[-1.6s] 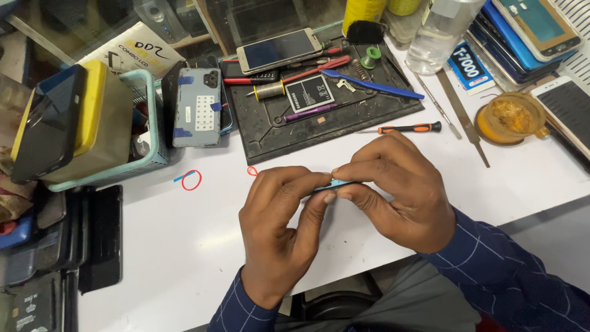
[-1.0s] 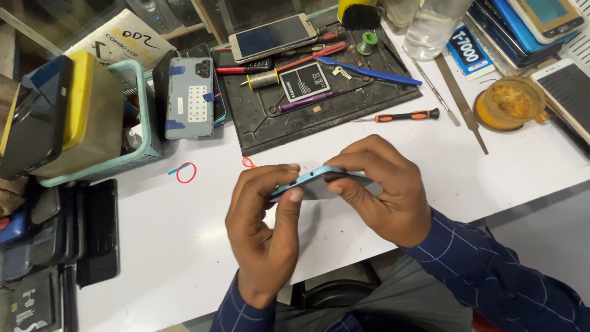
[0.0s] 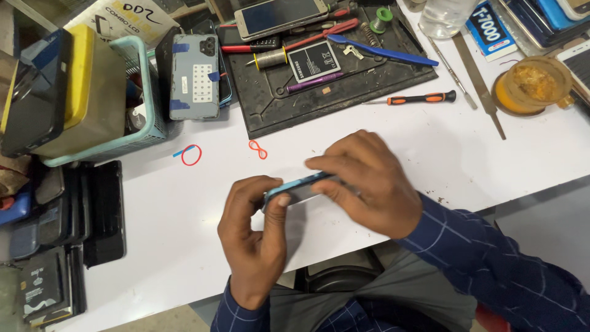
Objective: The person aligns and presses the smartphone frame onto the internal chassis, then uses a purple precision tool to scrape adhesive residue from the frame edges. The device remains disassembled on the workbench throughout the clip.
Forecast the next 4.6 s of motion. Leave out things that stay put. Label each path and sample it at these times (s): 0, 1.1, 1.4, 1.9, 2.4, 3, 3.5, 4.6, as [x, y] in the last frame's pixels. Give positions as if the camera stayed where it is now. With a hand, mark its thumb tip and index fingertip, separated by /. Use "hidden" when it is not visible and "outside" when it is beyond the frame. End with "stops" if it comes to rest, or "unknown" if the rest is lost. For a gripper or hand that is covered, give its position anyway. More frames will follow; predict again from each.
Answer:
light blue smartphone without back cover: [302, 184] [333, 171] [334, 171] [355, 165] [359, 167] [350, 173] [366, 182] [356, 186]
left hand: [284, 194]/[277, 184] [326, 175]/[325, 166] [325, 179]/[324, 170] [360, 170]/[362, 154] [362, 175]/[363, 160] [356, 182]/[355, 171] [368, 202]/[358, 170] [334, 198]/[329, 187]
right hand: [315, 191]/[312, 164] [338, 173]/[340, 161] [348, 177]/[346, 158] [372, 169]/[369, 151] [389, 170]/[390, 147] [394, 175]/[397, 151] [389, 193]/[395, 168] [387, 192]/[393, 170]

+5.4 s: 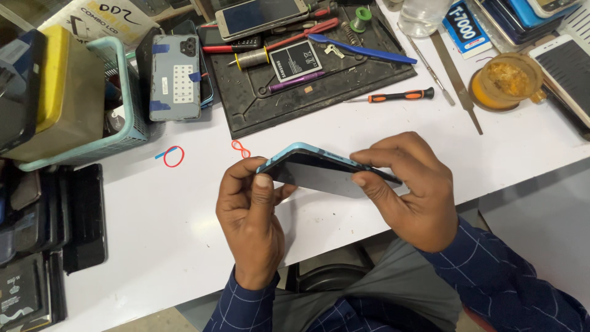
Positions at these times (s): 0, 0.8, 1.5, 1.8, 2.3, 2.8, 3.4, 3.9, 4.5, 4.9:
light blue smartphone without back cover: [318, 164] [328, 181] [313, 160] [304, 160] [306, 158] [306, 158] [306, 158] [307, 161] [300, 161] [302, 160]
blue toothbrush: [362, 52] [362, 52] [362, 52] [362, 52] [362, 52] [347, 50] [345, 66] stops
left hand: [264, 175]/[264, 163] [302, 189]/[305, 179] [274, 193]/[276, 180] [281, 196]/[259, 144] [277, 134]/[260, 96] [253, 116]/[242, 91] [278, 145]/[270, 115] [275, 144]/[267, 117] [287, 161]/[278, 124] [301, 190]/[286, 127]
right hand: [353, 180]/[356, 157] [352, 189]/[355, 176] [351, 171]/[340, 157] [341, 178]/[330, 162] [384, 69]/[380, 60] [366, 64]/[370, 63] [362, 110]/[365, 109] [341, 151]/[339, 145] [345, 151]/[333, 145] [351, 161]/[337, 153]

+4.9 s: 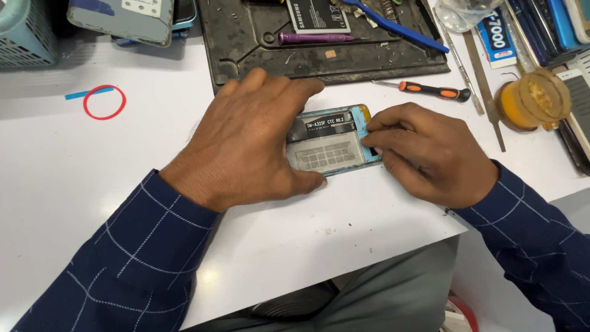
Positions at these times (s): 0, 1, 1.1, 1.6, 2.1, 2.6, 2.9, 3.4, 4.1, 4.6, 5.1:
purple precision screwdriver: [319, 39] [319, 39] [319, 39] [319, 39] [319, 39] [319, 39] [312, 40] [448, 69] [414, 94] [415, 99] [408, 104]
left hand: [316, 186]/[313, 88] [313, 181]/[317, 86] [315, 181]/[320, 84] [321, 169]/[321, 78] [289, 137]/[303, 76] [321, 169]/[321, 80] [322, 172]/[325, 84] [322, 184]/[326, 85] [320, 185]/[325, 86] [320, 186]/[324, 87] [329, 186]/[332, 84]
right hand: [386, 155]/[371, 141] [448, 28]/[444, 21] [433, 48]/[431, 42] [439, 58]/[439, 47] [345, 37]/[341, 11] [332, 45]/[335, 30] [333, 44]/[336, 29] [420, 93]/[417, 75] [392, 119]/[390, 106] [391, 122]/[389, 111] [381, 123]/[400, 121]

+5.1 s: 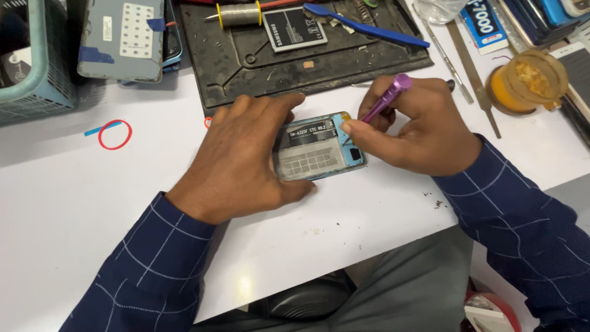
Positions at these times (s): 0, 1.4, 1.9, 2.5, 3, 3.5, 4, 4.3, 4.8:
purple precision screwdriver: [380, 105] [352, 137] [342, 141] [337, 144] [338, 142] [338, 140] [340, 139] hidden hidden
left hand: [308, 190]/[299, 97] [319, 165]/[313, 120] stops
right hand: [349, 127]/[368, 124] [360, 134]/[359, 116] [369, 123]/[374, 112] [364, 133]/[398, 116] [363, 134]/[385, 128] [366, 123]/[377, 119] [373, 126]/[394, 124] [368, 133]/[392, 126] [377, 129]/[397, 128]

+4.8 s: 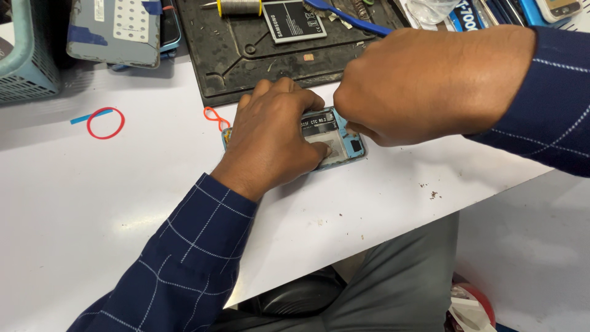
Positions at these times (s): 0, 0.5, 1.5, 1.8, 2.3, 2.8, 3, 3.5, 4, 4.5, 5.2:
purple precision screwdriver: hidden hidden [402, 9] [394, 27] [377, 40] [391, 134] [390, 153] [389, 156] [407, 149] [403, 138] [395, 140]
right hand: [386, 118]/[405, 117] [389, 121]/[407, 119] [405, 25]/[409, 12] [389, 43]/[387, 33] [374, 48]/[382, 41] [383, 147]/[380, 138] [383, 161]/[373, 150] [390, 159]/[372, 150] [391, 161]/[385, 137] [410, 144]/[408, 129] [401, 149]/[398, 134]

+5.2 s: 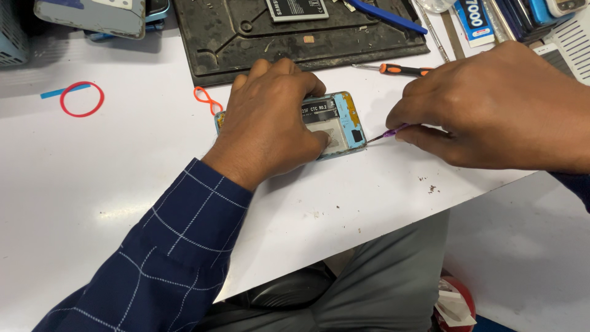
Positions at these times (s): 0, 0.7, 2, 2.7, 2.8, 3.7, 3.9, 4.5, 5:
purple precision screwdriver: [396, 131] [377, 138] hidden hidden hidden hidden hidden outside [383, 21]
right hand: [402, 141]/[399, 125] [409, 119]/[403, 106] [412, 126]/[404, 109] [407, 132]/[408, 121] [414, 133]/[418, 124] [407, 134]/[407, 122] [408, 140]/[409, 131] outside [377, 38]/[376, 17]

